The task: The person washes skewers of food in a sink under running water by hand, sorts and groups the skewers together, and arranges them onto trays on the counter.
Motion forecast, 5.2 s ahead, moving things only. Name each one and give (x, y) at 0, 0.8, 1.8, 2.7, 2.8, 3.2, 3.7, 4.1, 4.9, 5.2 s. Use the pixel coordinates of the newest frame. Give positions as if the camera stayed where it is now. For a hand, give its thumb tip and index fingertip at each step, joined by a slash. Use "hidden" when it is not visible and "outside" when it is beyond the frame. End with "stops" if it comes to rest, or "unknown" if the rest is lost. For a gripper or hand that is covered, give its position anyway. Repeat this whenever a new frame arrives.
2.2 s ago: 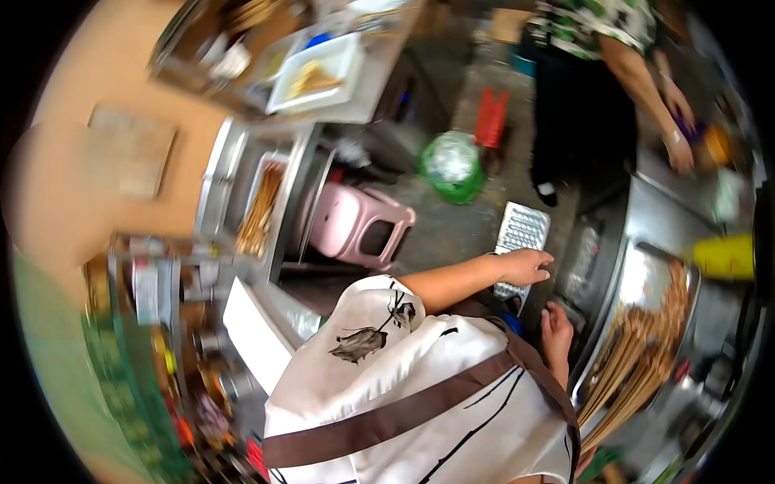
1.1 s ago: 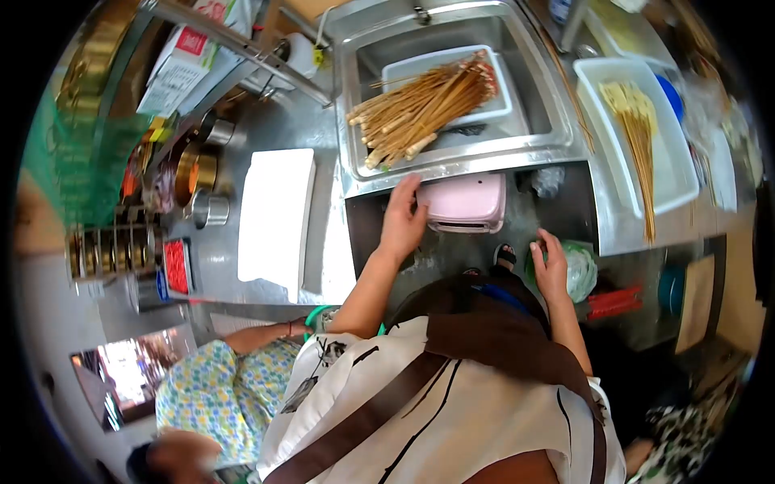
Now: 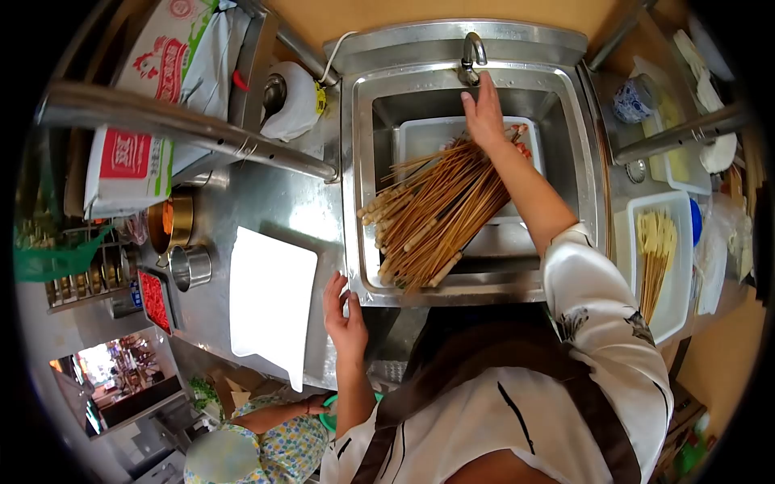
bundle of red-tipped crayfish skewers: (461, 212) (461, 212) (479, 201) (488, 215) (487, 216) (489, 209) (479, 211) (460, 211) (462, 220) (453, 224)
left hand: (351, 294)/(345, 279) (474, 138)/(461, 124) (467, 192)/(451, 159) (480, 219)/(473, 219) (491, 239)/(471, 223) (491, 243)/(479, 220) (475, 229)/(490, 227) (462, 233)/(471, 225) (477, 262)/(477, 248) (461, 252)/(464, 239)
right hand: (466, 95)/(484, 72) (518, 199)/(518, 184) (487, 182)/(485, 188) (503, 200)/(498, 200) (503, 202)/(497, 201) (519, 201)/(518, 203) (498, 191)/(476, 194) (476, 195)/(475, 191) (469, 187)/(483, 197) (494, 184)/(496, 195)

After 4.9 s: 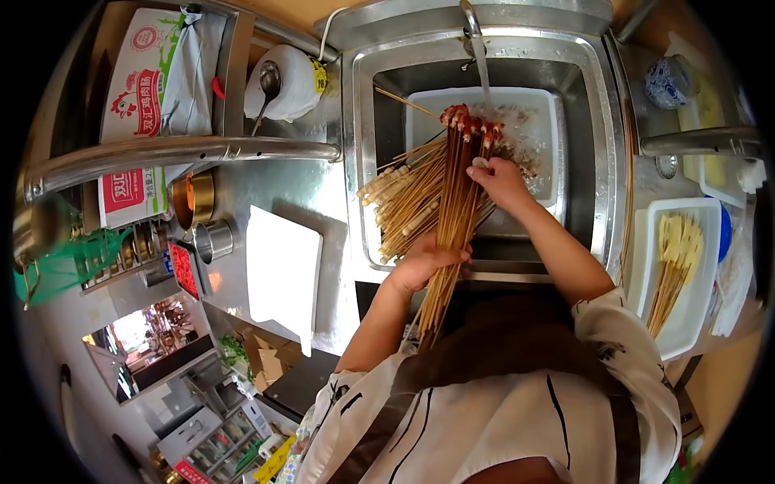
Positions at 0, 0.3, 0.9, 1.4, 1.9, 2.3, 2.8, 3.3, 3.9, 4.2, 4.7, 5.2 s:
bundle of red-tipped crayfish skewers: (455, 208) (444, 213) (442, 210) (407, 218) (378, 223) (393, 243) (453, 218) (482, 199) (457, 195) (444, 235) (405, 213) (398, 192)
metal faucet handle: (471, 46) (471, 46) (471, 46) (471, 46) (471, 46) (471, 46) (471, 46) (469, 41) (453, 38) stops
left hand: (464, 257)/(468, 239) (447, 245)/(455, 229) (444, 259)/(449, 233) (401, 290)/(418, 259) (397, 300)/(402, 273) (371, 275)/(410, 270) (462, 266)/(467, 250) (488, 250)/(492, 232) (461, 274)/(464, 253) (465, 290)/(468, 269) (444, 254)/(417, 229) (387, 287)/(344, 278)
right hand: (469, 171)/(486, 180) (494, 170)/(495, 182) (539, 149)/(535, 152) (498, 162)/(503, 147) (501, 152)/(499, 151) (472, 200)/(465, 190) (520, 140)/(515, 118) (470, 62)/(466, 43) (514, 170)/(508, 174) (467, 199)/(417, 176) (367, 206)/(366, 193) (363, 186)/(349, 164)

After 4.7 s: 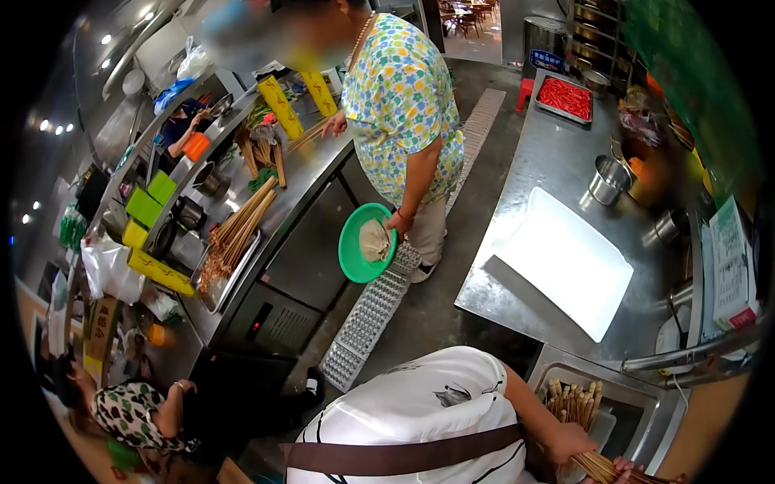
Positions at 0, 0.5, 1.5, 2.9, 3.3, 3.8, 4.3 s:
bundle of red-tipped crayfish skewers: (608, 471) (616, 471) (687, 433) (631, 457) (602, 483) (610, 470) (610, 470)
left hand: (560, 463)/(581, 451) (570, 432)/(596, 413) (562, 323)/(577, 312) (584, 471)/(597, 466) outside (574, 483)/outside outside
right hand: (631, 474)/(633, 471) (631, 457)/(641, 450) (697, 412)/(701, 414) outside/(638, 483) unknown

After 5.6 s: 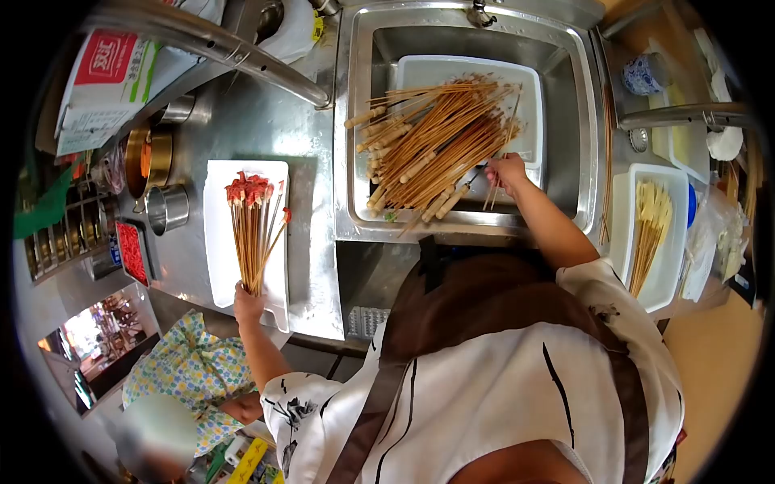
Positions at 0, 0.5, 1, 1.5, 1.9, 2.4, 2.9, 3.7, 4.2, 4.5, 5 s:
bundle of red-tipped crayfish skewers: (251, 232) (281, 202) stops
bundle of pale shrimp bamboo skewers: (446, 139) (446, 139) (455, 132) (456, 128) (460, 130) (467, 134) (485, 132) (482, 152) (479, 162) (479, 159) (484, 156)
left hand: (262, 298)/(240, 283) (425, 112)/(421, 80) (463, 103)/(437, 99) (463, 137)/(440, 102) (463, 132)/(436, 106) (467, 128)/(451, 123) (492, 151)/(478, 120) (485, 119)/(470, 127) (477, 131)/(466, 135) (467, 127)/(461, 127) (498, 135)/(475, 130)
right hand: (487, 158)/(492, 159) (506, 161)/(503, 159) (487, 149)/(482, 155) (472, 132)/(473, 136) (473, 129)/(473, 135) (482, 127)/(477, 130) (514, 123)/(493, 122) (491, 125)/(486, 129) (493, 129)/(486, 133) (498, 134)/(491, 137) (500, 129)/(493, 133)

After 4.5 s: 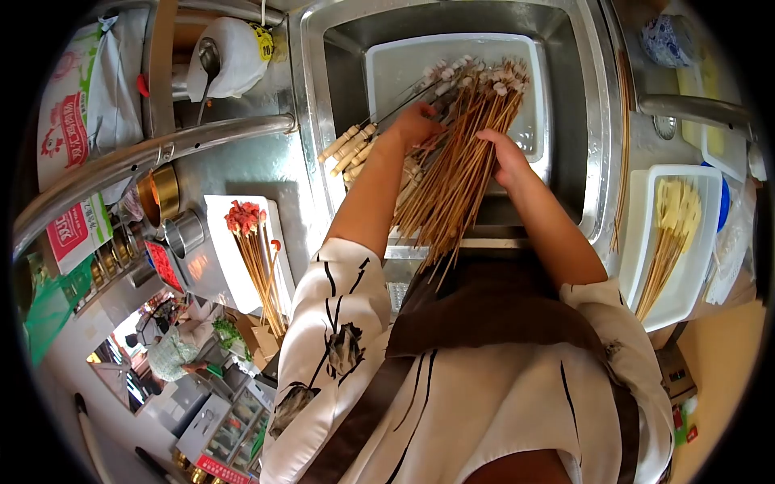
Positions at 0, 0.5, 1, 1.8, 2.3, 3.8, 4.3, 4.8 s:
bundle of pale shrimp bamboo skewers: (464, 157) (469, 153) (454, 137) (415, 119) (412, 126) (414, 131) (423, 147) (424, 150)
single bamboo food skewer: hidden hidden hidden hidden (470, 172) (462, 154) (449, 156) (455, 164)
left hand: (442, 126)/(438, 125) (476, 135)/(451, 129) (478, 145)/(472, 112) (424, 128)/(431, 115) (424, 127)/(437, 118) (421, 131)/(435, 129) (433, 151)/(441, 147) (431, 143)/(445, 138)
right hand: (479, 131)/(473, 133) (481, 124)/(476, 128) (459, 114)/(471, 111) (466, 125)/(475, 121) (480, 122)/(477, 127) (448, 108)/(451, 111) (450, 117)/(458, 118) (444, 128)/(455, 121)

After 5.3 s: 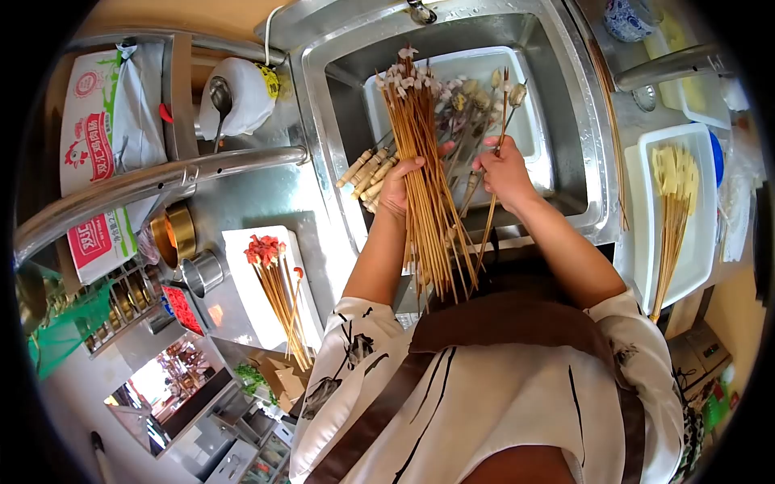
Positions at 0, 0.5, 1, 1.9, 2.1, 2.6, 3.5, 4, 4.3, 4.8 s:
bundle of pale shrimp bamboo skewers: (423, 169) (407, 178) (403, 187) (296, 230) (218, 307) (236, 260) (295, 225) (366, 167) (414, 141) (376, 189)
single bamboo food skewer: (495, 181) (509, 224) (491, 201) hidden hidden hidden hidden hidden hidden hidden
left hand: (421, 157)/(437, 144) (409, 172)/(417, 149) (421, 199)/(418, 175) (344, 248)/(266, 236) (268, 288)/(206, 306) (280, 271)/(231, 271) (355, 308)/(290, 249) (437, 292)/(431, 265) (462, 289)/(462, 253) (442, 283)/(466, 224)
right hand: (482, 155)/(486, 146) (502, 153)/(503, 145) (479, 133)/(476, 138) (279, 255)/(264, 212) (226, 334)/(195, 315) (250, 308)/(232, 287) (294, 278)/(280, 233) (494, 25)/(391, 39) unknown

